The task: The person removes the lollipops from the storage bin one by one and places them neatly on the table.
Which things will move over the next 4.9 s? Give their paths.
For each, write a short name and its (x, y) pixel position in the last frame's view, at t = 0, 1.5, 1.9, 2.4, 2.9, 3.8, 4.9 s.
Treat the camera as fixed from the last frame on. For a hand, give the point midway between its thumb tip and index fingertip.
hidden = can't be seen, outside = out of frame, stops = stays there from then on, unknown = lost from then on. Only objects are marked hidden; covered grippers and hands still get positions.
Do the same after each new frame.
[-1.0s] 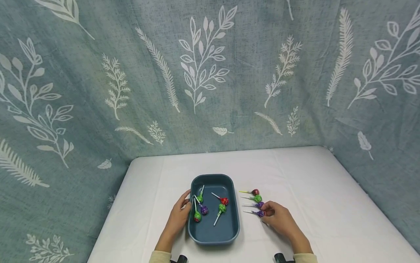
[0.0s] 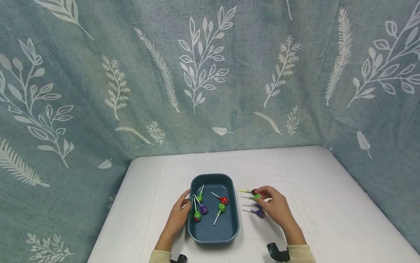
green lollipop: (199, 198) (199, 198) (199, 198) (198, 197) (199, 198) (205, 192) (213, 179)
right hand: (260, 193) (210, 185) (207, 189) (204, 194) (207, 197) (211, 191) (216, 179)

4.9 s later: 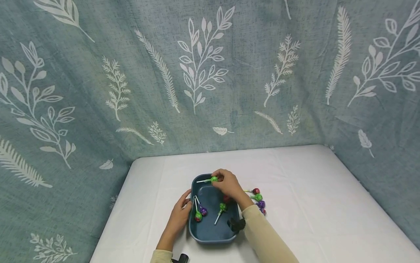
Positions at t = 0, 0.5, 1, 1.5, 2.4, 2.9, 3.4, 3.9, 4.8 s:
green lollipop: (214, 179) (224, 179) (242, 187) (252, 192) (259, 209) (261, 218) stops
right hand: (217, 178) (227, 178) (243, 185) (253, 190) (260, 205) (264, 216) (265, 217) (267, 209) (224, 186)

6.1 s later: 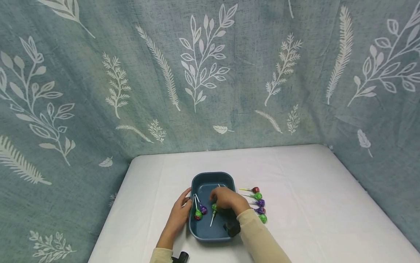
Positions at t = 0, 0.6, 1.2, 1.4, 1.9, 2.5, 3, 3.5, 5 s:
green lollipop: (215, 207) (211, 209) (212, 202) (216, 197) (234, 189) (263, 183) (277, 189) stops
right hand: (219, 202) (218, 207) (219, 200) (222, 196) (239, 187) (265, 182) (280, 187) (281, 189) (224, 182)

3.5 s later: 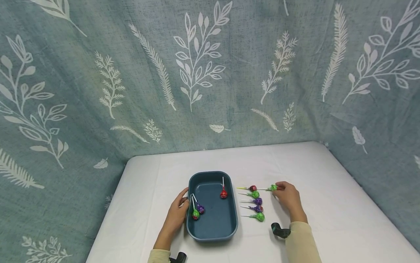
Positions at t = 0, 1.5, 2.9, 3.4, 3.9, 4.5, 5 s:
red lollipop: (224, 194) hidden (211, 191) (210, 192) (209, 188) (217, 183) (245, 186)
right hand: (278, 187) (222, 182) (217, 189) (216, 190) (212, 187) (222, 182) (248, 184)

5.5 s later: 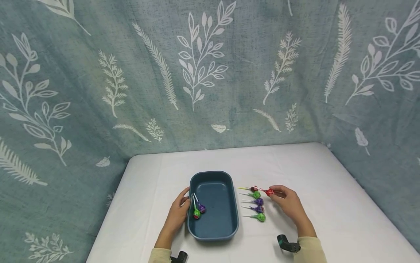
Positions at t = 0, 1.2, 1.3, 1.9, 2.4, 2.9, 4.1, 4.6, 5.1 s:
red lollipop: (269, 192) (280, 199) stops
purple lollipop: (202, 209) (202, 209) (202, 209) (202, 209) (202, 209) (202, 209) (206, 199) (211, 189) (235, 184)
right hand: (272, 190) (286, 192) (285, 189) (246, 177) (215, 181) (205, 202) (211, 197) (216, 189) (238, 184)

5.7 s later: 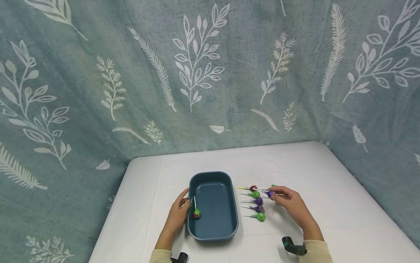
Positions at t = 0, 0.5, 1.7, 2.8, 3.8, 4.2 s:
purple lollipop: (270, 194) (283, 203) (282, 207) stops
right hand: (273, 189) (285, 199) (284, 204) (273, 184) (208, 185) (204, 196)

